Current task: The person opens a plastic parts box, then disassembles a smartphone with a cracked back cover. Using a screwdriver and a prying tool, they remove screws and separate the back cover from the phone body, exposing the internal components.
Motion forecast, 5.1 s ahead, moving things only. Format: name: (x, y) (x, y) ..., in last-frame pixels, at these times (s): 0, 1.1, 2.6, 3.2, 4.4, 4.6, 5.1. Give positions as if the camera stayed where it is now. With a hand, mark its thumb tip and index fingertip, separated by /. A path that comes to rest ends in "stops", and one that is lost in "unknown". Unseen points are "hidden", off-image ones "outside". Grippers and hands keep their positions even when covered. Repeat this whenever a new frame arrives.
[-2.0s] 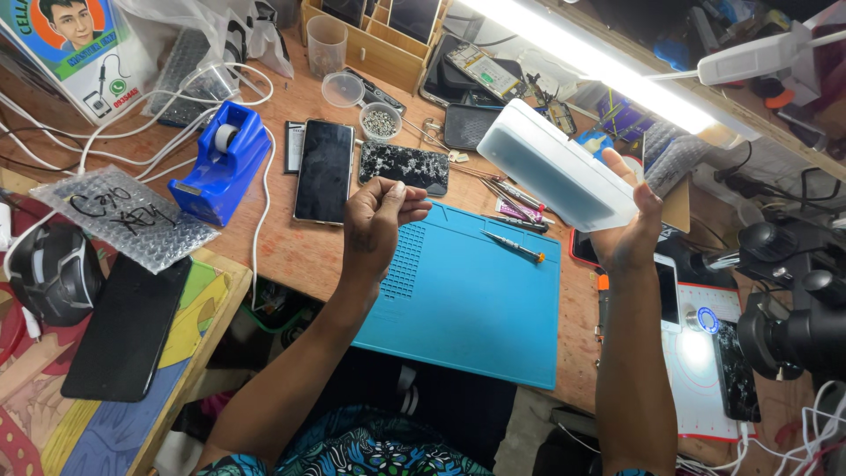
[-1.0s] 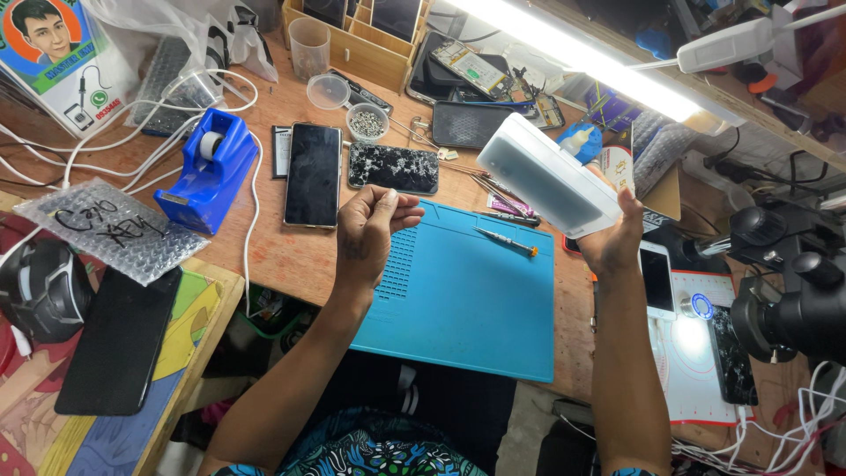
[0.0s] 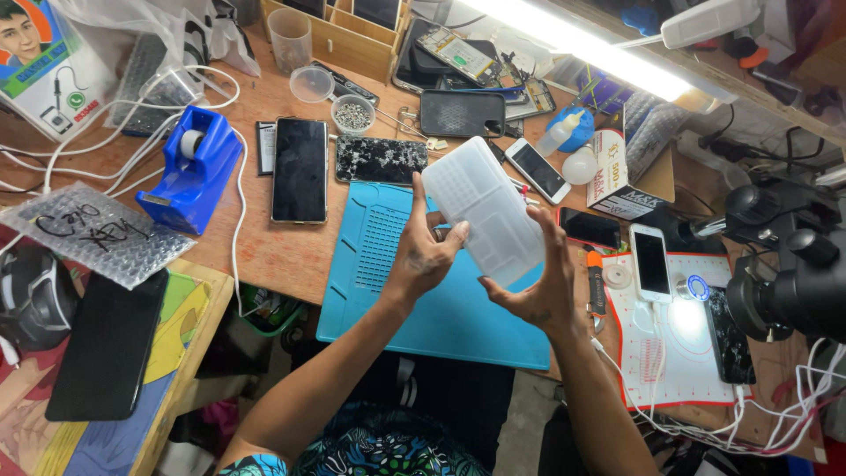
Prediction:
translucent plastic parts box: (484, 212) (497, 239) (507, 249) (576, 273) (584, 248) stops
left hand: (462, 226)/(409, 178) (473, 240)/(449, 197) (511, 257)/(494, 243) (516, 269)/(511, 257) (418, 278)/(432, 282) (418, 272)/(425, 277) (357, 154)/(374, 150)
right hand: (481, 280)/(546, 208) (553, 273)/(540, 238) (499, 316)/(527, 259) (567, 318)/(604, 283) (536, 258)/(554, 237) (496, 248)/(500, 249) (520, 223)/(502, 221)

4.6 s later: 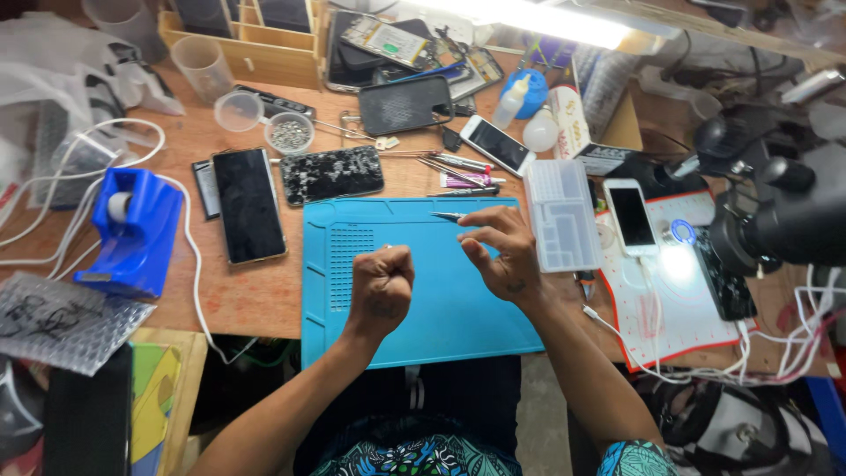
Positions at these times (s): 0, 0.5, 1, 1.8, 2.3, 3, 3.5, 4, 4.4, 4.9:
cracked black smartphone: (332, 175) (332, 175) (332, 175) (332, 175) (325, 175) (348, 112) (368, 119) (373, 134) stops
precision screwdriver with orange cap: (456, 217) (456, 217) (465, 219) (469, 229) (466, 221) (461, 204) stops
left hand: (392, 282)/(399, 286) (297, 179)/(314, 170) (319, 241)/(309, 230) (328, 240)/(319, 240) (323, 241)/(308, 226) (309, 231)/(310, 220) (316, 186)/(321, 181) (325, 189)/(325, 190) (323, 194)/(324, 191) (308, 207)/(322, 203)
right hand: (464, 241)/(470, 240) (485, 208)/(467, 210) (458, 241)/(462, 212) (450, 241)/(456, 211) (342, 203)/(313, 142) (354, 151)/(346, 80) (361, 149)/(372, 84) (349, 200)/(348, 191) stops

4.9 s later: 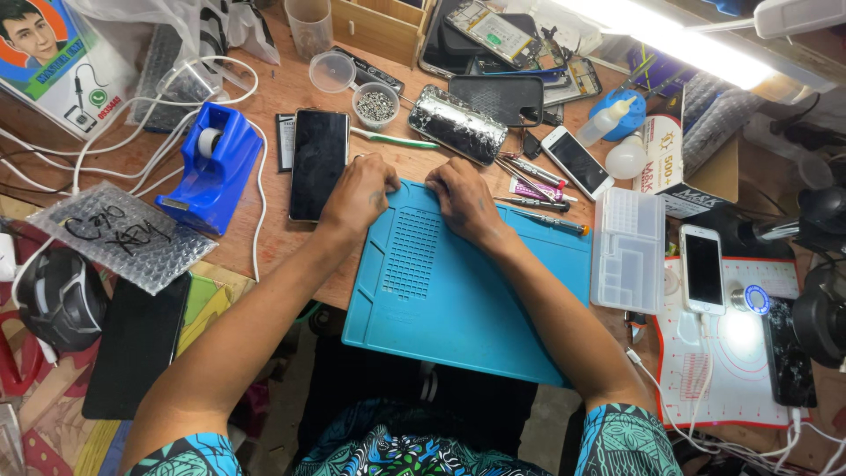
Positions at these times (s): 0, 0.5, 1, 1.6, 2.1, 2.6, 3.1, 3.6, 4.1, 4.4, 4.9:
cracked black smartphone: (457, 126) (457, 126) (457, 126) (457, 126) (458, 129) (467, 132) (485, 244) (476, 252) (472, 255) (472, 259) (478, 264)
precision screwdriver with orange cap: (553, 222) (553, 222) (553, 222) (552, 226) (554, 225) (583, 238) stops
left hand: (382, 184)/(396, 183) (370, 200)/(389, 185) (365, 201)/(383, 176) (389, 204)/(392, 201) (476, 173)/(507, 107) (482, 173)/(502, 102) (512, 284)/(511, 214) (493, 287)/(499, 225) (494, 288)/(498, 228) (490, 296)/(496, 233) (513, 310)/(510, 235)
right hand: (425, 179)/(428, 177) (420, 189)/(421, 184) (401, 191)/(396, 187) (564, 219)/(562, 200) (544, 221)/(551, 202) (531, 226)/(540, 200) (542, 272)/(529, 223) (526, 272)/(518, 234) (522, 271)/(513, 242) (518, 267)/(507, 239) (525, 280)/(511, 228)

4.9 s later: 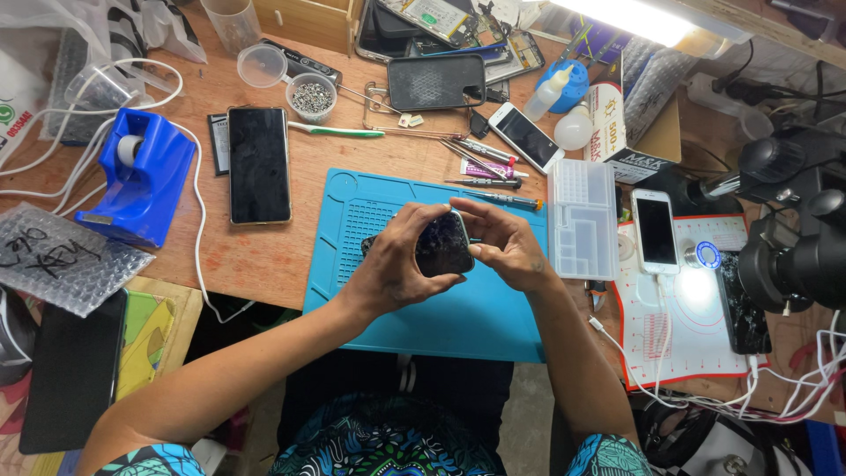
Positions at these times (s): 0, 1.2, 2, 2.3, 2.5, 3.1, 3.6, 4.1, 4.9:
left hand: (463, 283)/(451, 208) (459, 272)/(427, 213) (461, 277)/(435, 211) (463, 279)/(440, 211) (464, 275)/(451, 207) (405, 287)/(404, 226) (404, 291)/(400, 230) stops
right hand: (470, 252)/(455, 202) (466, 256)/(451, 211) (469, 257)/(453, 204) (472, 256)/(458, 204) (474, 260)/(455, 206) (477, 248)/(456, 213) (451, 292)/(454, 224) (449, 290)/(456, 223) (441, 294)/(435, 231)

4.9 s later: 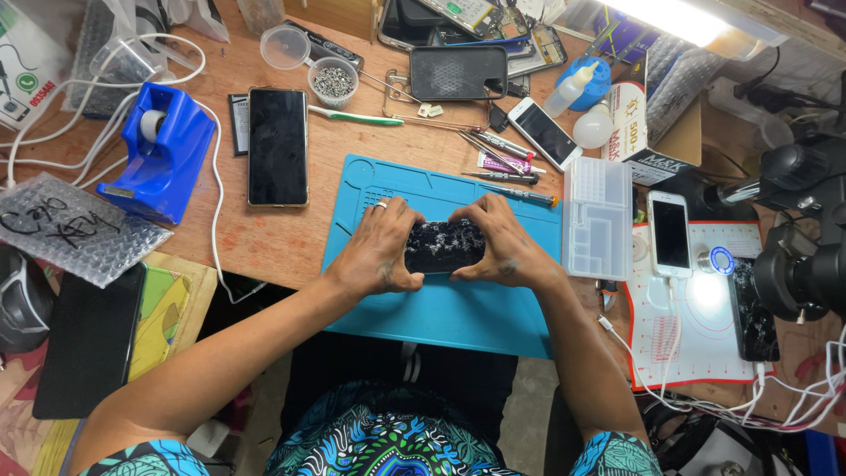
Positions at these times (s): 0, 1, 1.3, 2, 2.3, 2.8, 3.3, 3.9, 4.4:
cracked black smartphone: (443, 246) (435, 252) (432, 251) (458, 222) (433, 211) (434, 225) stops
left hand: (415, 282)/(416, 223) (400, 286)/(399, 219) (402, 282)/(398, 213) (476, 243)/(408, 197) (458, 224)/(391, 190) (453, 248)/(406, 194) (456, 255)/(409, 195) (456, 255)/(403, 189) (450, 258)/(402, 191)
right hand: (455, 285)/(452, 222) (457, 287)/(455, 227) (457, 285)/(460, 227) (442, 262)/(493, 233) (427, 284)/(459, 238) (457, 252)/(457, 220) (458, 242)/(455, 211) (457, 235)/(464, 184) (460, 225)/(465, 175)

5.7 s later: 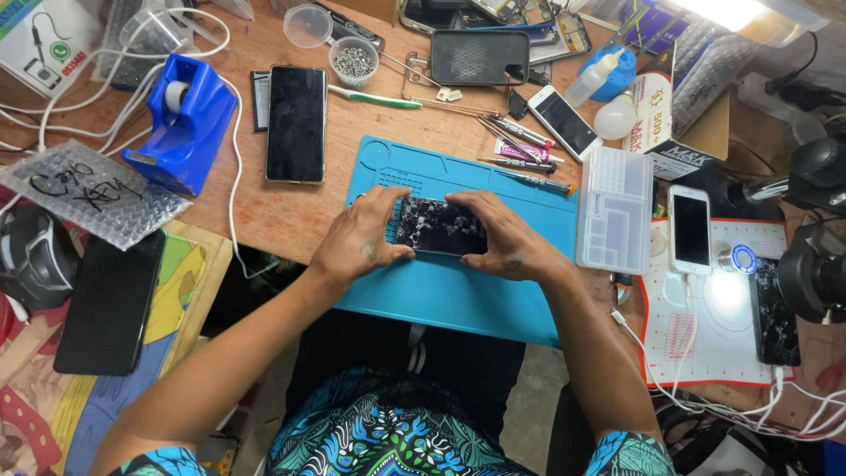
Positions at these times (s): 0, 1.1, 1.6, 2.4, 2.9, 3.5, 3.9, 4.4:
left hand: (413, 258)/(406, 194) (409, 259)/(405, 197) (409, 209)/(416, 198) (409, 197)/(394, 199) (414, 201)/(406, 185) (408, 210)/(400, 182) stops
right hand: (466, 263)/(448, 195) (465, 250)/(461, 205) (487, 200)/(480, 196) (482, 218)/(492, 169) (488, 216)/(498, 171) (487, 228)/(501, 176) (488, 236)/(497, 186) (551, 191)/(551, 174)

